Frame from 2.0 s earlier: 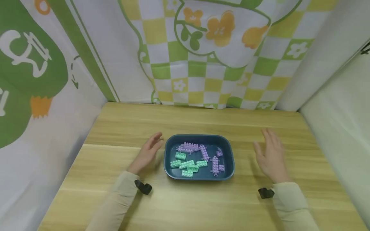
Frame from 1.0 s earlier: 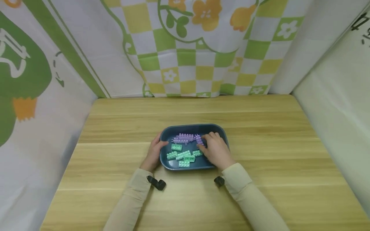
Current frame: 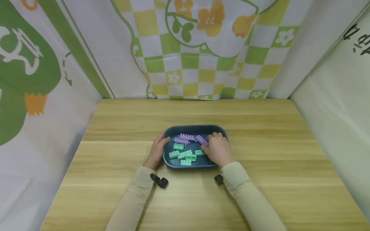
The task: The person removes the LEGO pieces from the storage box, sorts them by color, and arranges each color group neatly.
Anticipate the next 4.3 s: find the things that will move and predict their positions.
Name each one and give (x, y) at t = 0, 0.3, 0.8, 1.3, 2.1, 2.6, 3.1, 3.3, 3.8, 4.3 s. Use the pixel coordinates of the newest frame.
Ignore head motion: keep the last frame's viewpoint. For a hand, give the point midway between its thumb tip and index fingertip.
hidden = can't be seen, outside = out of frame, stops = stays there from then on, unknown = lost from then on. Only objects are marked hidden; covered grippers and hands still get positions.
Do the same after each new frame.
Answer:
long purple LEGO brick: (202, 141) (203, 140) (204, 142) (196, 160) (186, 177) (186, 175) stops
left hand: (173, 133) (172, 133) (172, 132) (171, 132) (171, 131) (171, 129) (171, 125) stops
right hand: (207, 143) (208, 142) (208, 142) (202, 161) (192, 177) (192, 175) (189, 170) (189, 172) stops

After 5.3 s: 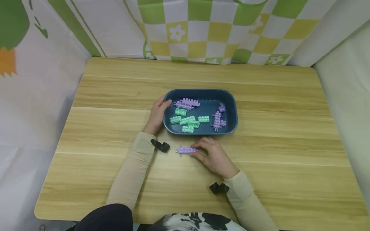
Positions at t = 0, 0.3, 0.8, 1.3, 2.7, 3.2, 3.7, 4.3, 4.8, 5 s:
right hand: (193, 151) (193, 150) (196, 150) (205, 141) (215, 120) (216, 116) (217, 113) (215, 114) (215, 109) (216, 109)

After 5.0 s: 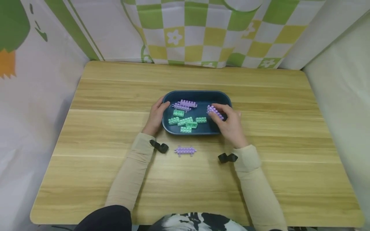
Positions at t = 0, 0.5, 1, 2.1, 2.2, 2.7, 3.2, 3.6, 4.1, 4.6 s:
long purple LEGO brick: (216, 113) (216, 125) (212, 139) (207, 150) stops
right hand: (213, 109) (213, 123) (209, 138) (204, 151) stops

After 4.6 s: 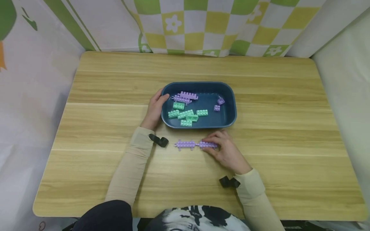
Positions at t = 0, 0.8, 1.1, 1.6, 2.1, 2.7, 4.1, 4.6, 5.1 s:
long purple LEGO brick: (188, 96) (188, 96) (188, 96) (188, 96) (188, 96) (188, 96) (189, 99) (189, 98) (192, 103)
right hand: (205, 145) (205, 144) (205, 144) (205, 144) (210, 135) (199, 111) (191, 108) (191, 109) (196, 111)

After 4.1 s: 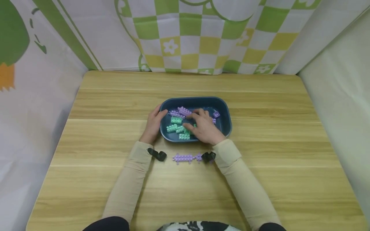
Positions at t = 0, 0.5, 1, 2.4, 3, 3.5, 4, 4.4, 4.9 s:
long purple LEGO brick: (186, 112) (186, 111) (189, 116) (203, 108) (225, 132) (231, 145) (230, 151) (229, 153) (228, 155)
right hand: (188, 121) (188, 121) (193, 123) (207, 108) (224, 131) (229, 143) (229, 149) (229, 152) (227, 154)

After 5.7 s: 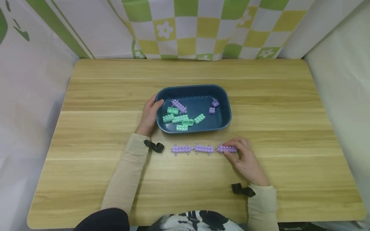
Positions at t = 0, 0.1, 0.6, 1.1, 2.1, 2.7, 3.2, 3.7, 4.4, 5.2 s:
right hand: (226, 149) (226, 149) (225, 148) (225, 147) (224, 146) (225, 146) (225, 146) (225, 146) (224, 146) (226, 125)

